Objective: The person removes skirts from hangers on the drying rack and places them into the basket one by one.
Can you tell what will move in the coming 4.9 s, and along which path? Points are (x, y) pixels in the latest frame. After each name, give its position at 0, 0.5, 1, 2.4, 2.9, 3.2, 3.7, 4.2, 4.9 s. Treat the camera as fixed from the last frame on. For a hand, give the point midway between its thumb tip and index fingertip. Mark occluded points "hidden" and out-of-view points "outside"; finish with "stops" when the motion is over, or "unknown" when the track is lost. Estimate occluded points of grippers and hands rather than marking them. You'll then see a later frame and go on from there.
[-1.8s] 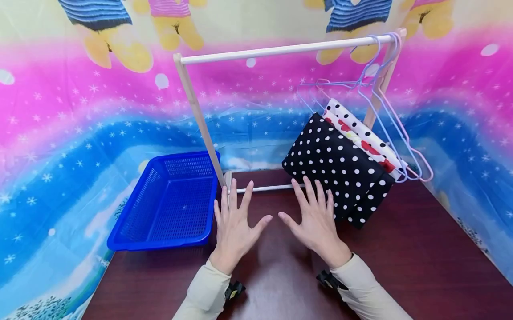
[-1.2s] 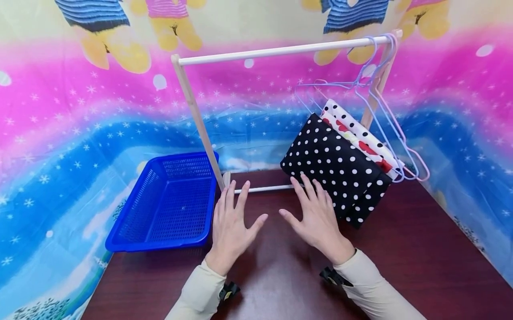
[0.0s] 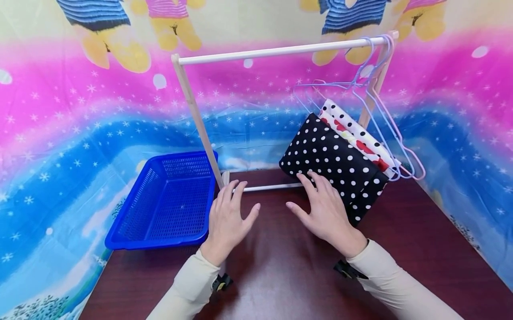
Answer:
left hand: (254, 193) (253, 190) (257, 185) (276, 184) (282, 180) (284, 178) (290, 180) (294, 181) (299, 183)
right hand: (296, 190) (298, 186) (310, 176) (352, 136) (364, 128) (368, 128) (371, 128) (367, 129) (375, 122)

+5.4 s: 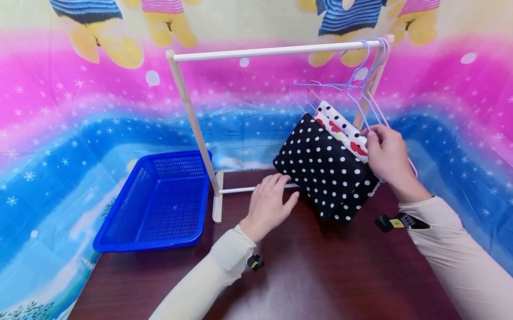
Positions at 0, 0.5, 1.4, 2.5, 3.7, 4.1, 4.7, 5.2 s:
black skirt with white polka dots: (324, 167) (322, 167) (314, 165) (307, 165) (296, 166) (292, 166) (289, 165) (285, 165)
light blue wire hanger: (347, 93) (345, 93) (334, 94) (322, 95) (308, 96) (304, 96) (300, 96) (296, 96)
left hand: (297, 185) (298, 186) (295, 183) (291, 188) (286, 189) (285, 187) (274, 181) (269, 183)
right hand: (370, 131) (368, 137) (355, 138) (347, 139) (334, 139) (331, 140) (327, 138) (322, 139)

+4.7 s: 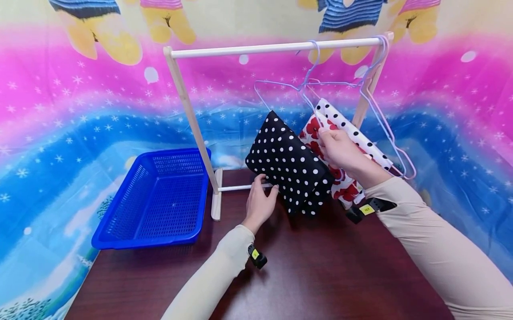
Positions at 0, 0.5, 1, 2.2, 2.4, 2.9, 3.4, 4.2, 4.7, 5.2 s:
black skirt with white polka dots: (289, 164) (284, 164) (280, 164) (270, 163) (268, 163) (261, 164) (258, 164) (259, 163) (258, 162) (253, 163)
light blue wire hanger: (301, 94) (296, 94) (289, 95) (276, 96) (275, 96) (277, 96) (276, 96) (278, 96) (277, 97) (274, 97)
left hand: (274, 180) (268, 181) (270, 185) (271, 184) (270, 183) (256, 179) (241, 172) (236, 163) (238, 155) (233, 152)
right hand: (326, 137) (321, 137) (315, 138) (302, 139) stops

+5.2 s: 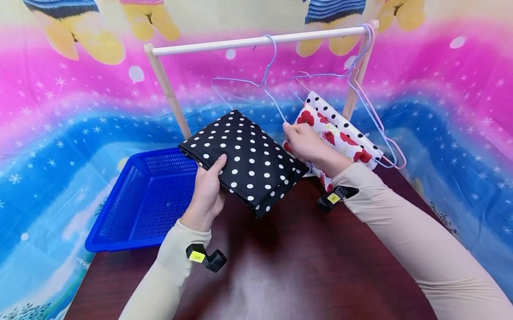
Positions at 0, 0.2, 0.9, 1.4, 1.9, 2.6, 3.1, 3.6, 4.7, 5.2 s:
black skirt with white polka dots: (242, 160) (239, 161) (234, 165) (233, 168) (227, 169) (223, 169) (222, 169) (220, 170) (215, 174) (212, 176)
left hand: (221, 150) (220, 151) (214, 158) (211, 164) (205, 168) (200, 169) (198, 171) (195, 172) (184, 176) (181, 185)

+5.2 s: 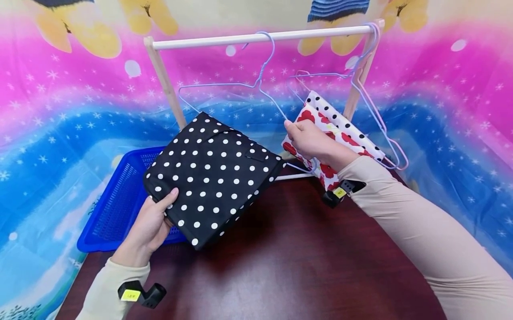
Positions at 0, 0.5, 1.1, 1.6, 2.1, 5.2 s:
black skirt with white polka dots: (212, 176) (212, 180) (211, 182) (210, 182) (207, 183) (186, 224)
light blue wire hanger: (254, 92) (255, 92) (255, 91) (256, 91) (257, 92) (267, 88)
left hand: (180, 184) (184, 194) (182, 199) (177, 198) (172, 200) (151, 203)

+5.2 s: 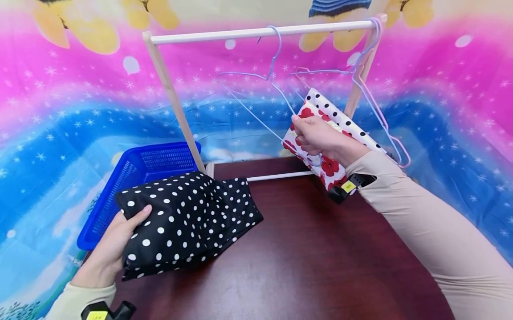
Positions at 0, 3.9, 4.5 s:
light blue wire hanger: (268, 85) (239, 91) (234, 91)
right hand: (302, 125) (277, 126) (272, 127)

